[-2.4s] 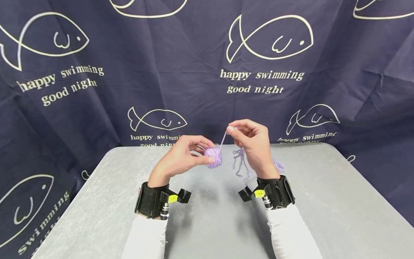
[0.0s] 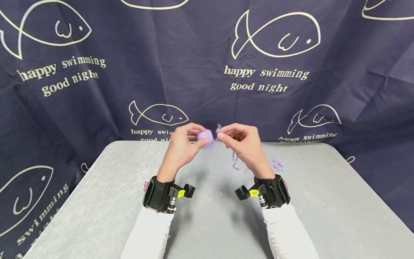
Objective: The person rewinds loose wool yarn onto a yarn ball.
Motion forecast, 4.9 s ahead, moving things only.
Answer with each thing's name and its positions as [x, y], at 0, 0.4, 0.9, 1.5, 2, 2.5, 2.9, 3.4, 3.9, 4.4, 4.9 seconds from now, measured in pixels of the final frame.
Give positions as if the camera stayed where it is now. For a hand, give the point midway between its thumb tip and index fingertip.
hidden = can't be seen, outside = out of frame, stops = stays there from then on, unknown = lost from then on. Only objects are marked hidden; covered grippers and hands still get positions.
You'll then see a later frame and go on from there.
purple yarn ball: [206, 139] [216, 168] [207, 127] [206, 134] [219, 161] [202, 123] [198, 118] [200, 134] [221, 163] [209, 125] [202, 131]
loose purple yarn strand: [234, 153] [242, 152] [243, 164] [248, 166] [248, 152] [242, 159] [225, 144] [236, 157] [247, 153] [242, 164] [241, 164]
left hand: [205, 136] [214, 164] [197, 125] [204, 134] [214, 158] [192, 122] [189, 114] [200, 133] [217, 160] [202, 125] [200, 131]
right hand: [217, 135] [225, 130] [217, 138] [219, 136] [231, 128] [220, 136] [212, 145] [218, 139] [230, 128] [217, 139] [216, 140]

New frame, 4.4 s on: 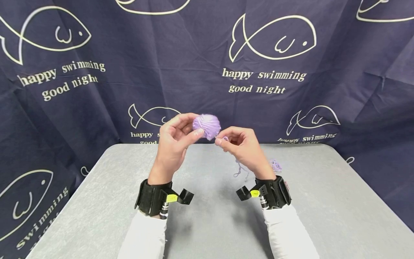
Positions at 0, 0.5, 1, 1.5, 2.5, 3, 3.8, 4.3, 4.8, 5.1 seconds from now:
purple yarn ball: [207, 127] [200, 133] [210, 162] [216, 154] [201, 135] [214, 166] [207, 128] [201, 131] [211, 160] [217, 169]
loose purple yarn strand: [240, 165] [239, 166] [244, 156] [245, 161] [240, 163] [246, 156] [239, 168] [241, 168] [240, 150] [240, 150]
left hand: [200, 127] [199, 133] [209, 162] [210, 153] [198, 136] [211, 166] [199, 128] [198, 131] [209, 160] [212, 167]
right hand: [215, 141] [215, 141] [231, 126] [229, 128] [217, 140] [234, 124] [215, 144] [215, 142] [229, 127] [230, 125]

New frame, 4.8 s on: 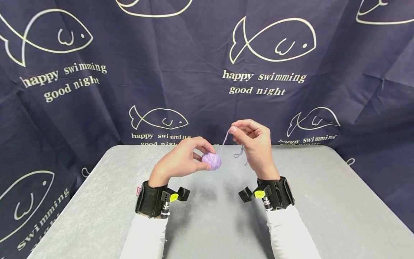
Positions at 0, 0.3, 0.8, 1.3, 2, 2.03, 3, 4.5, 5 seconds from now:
purple yarn ball: [212, 161] [218, 170] [210, 133] [202, 131] [215, 176] [216, 176] [204, 137] [202, 122] [206, 140]
loose purple yarn strand: [241, 151] [240, 151] [235, 160] [246, 175] [242, 167] [242, 167] [226, 180] [225, 176] [233, 160]
left hand: [210, 161] [212, 168] [201, 135] [198, 131] [212, 175] [212, 175] [202, 138] [195, 125] [202, 141]
right hand: [229, 128] [231, 127] [215, 144] [212, 147] [229, 128] [228, 128] [215, 144] [210, 150] [220, 136]

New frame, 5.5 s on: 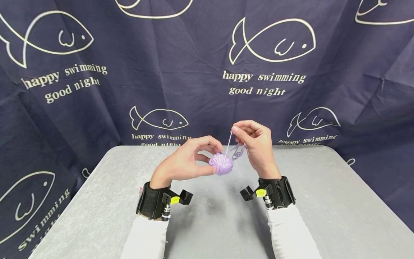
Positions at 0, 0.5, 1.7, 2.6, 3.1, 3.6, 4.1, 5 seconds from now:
purple yarn ball: [221, 164] [219, 144] [216, 161] [201, 122] [211, 148] [217, 156] [198, 120] [214, 162]
loose purple yarn strand: [238, 151] [233, 161] [233, 157] [219, 167] [233, 147] [231, 140] [219, 145] [230, 133]
left hand: [217, 162] [211, 145] [211, 161] [197, 130] [205, 152] [207, 158] [195, 121] [211, 162]
right hand: [232, 128] [218, 143] [229, 129] [210, 147] [224, 134] [225, 132] [211, 150] [228, 130]

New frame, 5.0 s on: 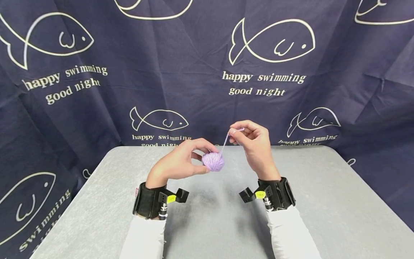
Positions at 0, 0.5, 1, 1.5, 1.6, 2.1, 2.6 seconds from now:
purple yarn ball: [213, 162] [215, 140] [201, 130] [216, 161] [218, 162] [209, 131] [211, 134]
loose purple yarn strand: [230, 134] [231, 137] [217, 146] [225, 140] [225, 142] [214, 146] hidden
left hand: [211, 162] [209, 143] [198, 131] [212, 160] [214, 160] [204, 133] [206, 136]
right hand: [228, 131] [219, 140] [212, 151] [224, 136] [224, 135] [212, 144] [214, 140]

